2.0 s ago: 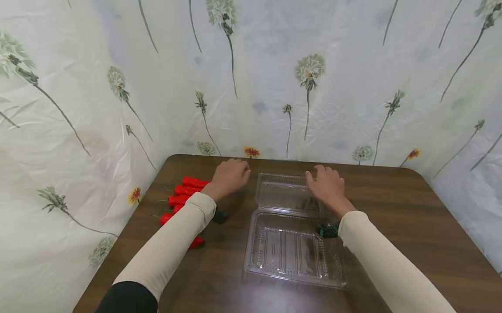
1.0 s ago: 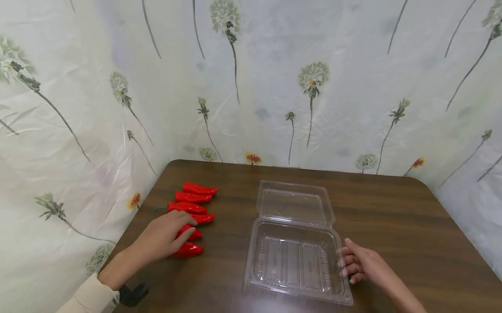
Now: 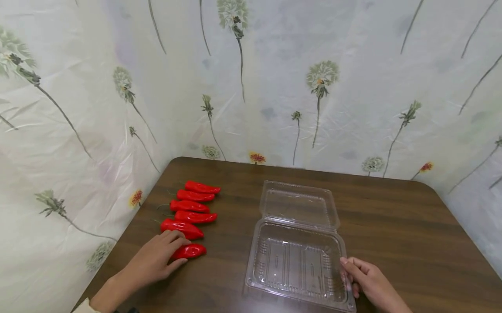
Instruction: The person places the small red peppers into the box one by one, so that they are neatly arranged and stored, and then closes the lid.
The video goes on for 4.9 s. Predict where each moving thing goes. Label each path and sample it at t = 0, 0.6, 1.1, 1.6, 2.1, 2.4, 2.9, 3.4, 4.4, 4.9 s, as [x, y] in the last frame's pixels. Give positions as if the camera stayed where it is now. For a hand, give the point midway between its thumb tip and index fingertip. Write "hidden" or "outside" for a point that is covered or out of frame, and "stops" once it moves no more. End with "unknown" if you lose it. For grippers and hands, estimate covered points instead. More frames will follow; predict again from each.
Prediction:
small red pepper: [187, 251] [192, 248] [207, 245] [234, 237] [269, 237] [288, 241] [306, 245] [309, 247] [308, 254] [304, 256]
left hand: [201, 249] [207, 246] [221, 243] [248, 236] [279, 236] [297, 239] [314, 243] [317, 245] [314, 252] [310, 248]

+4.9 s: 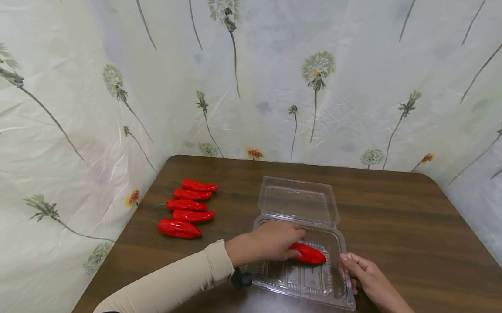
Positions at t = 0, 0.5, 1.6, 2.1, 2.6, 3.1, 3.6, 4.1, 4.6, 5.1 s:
small red pepper: [303, 253] [284, 252] stops
small red pepper: [179, 230] [179, 230] [179, 230] [176, 231] [178, 232] [181, 233] [191, 233] [208, 232] [232, 235] [264, 247]
left hand: [309, 244] [277, 225] [200, 224] [193, 229] [196, 232] [200, 232] [210, 231] [226, 232] [248, 236] [275, 246]

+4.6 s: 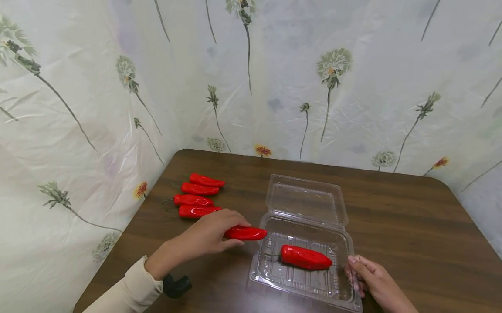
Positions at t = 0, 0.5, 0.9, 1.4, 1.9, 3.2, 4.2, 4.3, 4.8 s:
small red pepper: [241, 232] [272, 246] [295, 257] [308, 272] [306, 269] [304, 265] stops
left hand: [256, 233] [283, 245] [303, 256] [315, 271] [313, 268] [298, 252] [244, 216] [240, 215] [220, 211]

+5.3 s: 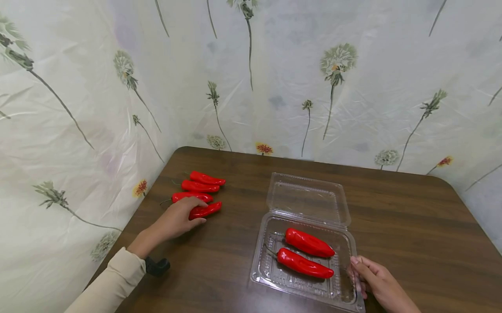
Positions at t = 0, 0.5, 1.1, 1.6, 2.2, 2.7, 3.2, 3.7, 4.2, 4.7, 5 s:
small red pepper: [202, 211] [202, 211] [207, 213] [221, 216] [240, 222] [267, 237] [298, 261] [309, 280] [310, 281] [307, 284] [307, 285]
left hand: [218, 212] [218, 211] [222, 213] [235, 215] [252, 222] [277, 238] [304, 261] [314, 277] [317, 281] [315, 281] [313, 281]

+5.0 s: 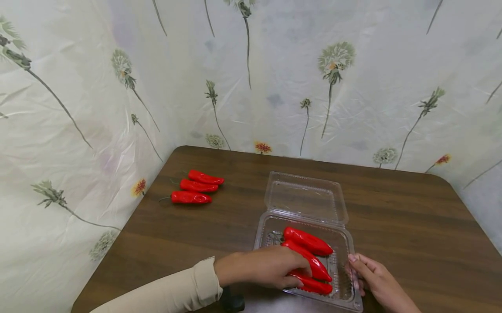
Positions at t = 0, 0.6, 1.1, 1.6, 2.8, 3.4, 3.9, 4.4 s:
small red pepper: [191, 197] [191, 197] [191, 197] [191, 197] [191, 203] [198, 205] [213, 208] [226, 212]
left hand: [311, 279] [298, 260] [256, 224] [222, 205] [210, 203] [218, 206] [232, 209] [244, 213]

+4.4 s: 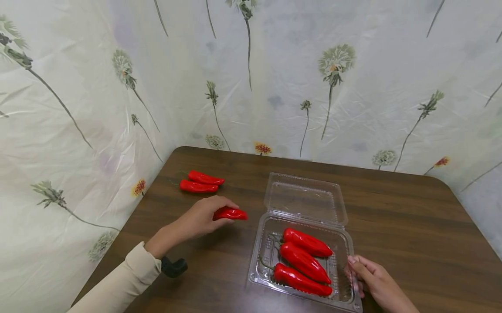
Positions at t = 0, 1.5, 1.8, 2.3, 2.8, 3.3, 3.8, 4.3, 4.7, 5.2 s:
small red pepper: [227, 213] [301, 234] [310, 238] [313, 239] [313, 242] [312, 243] [310, 244] [301, 244] stops
left hand: [244, 214] [317, 237] [324, 239] [328, 241] [327, 242] [326, 243] [324, 244] [309, 229] [279, 208] [247, 197]

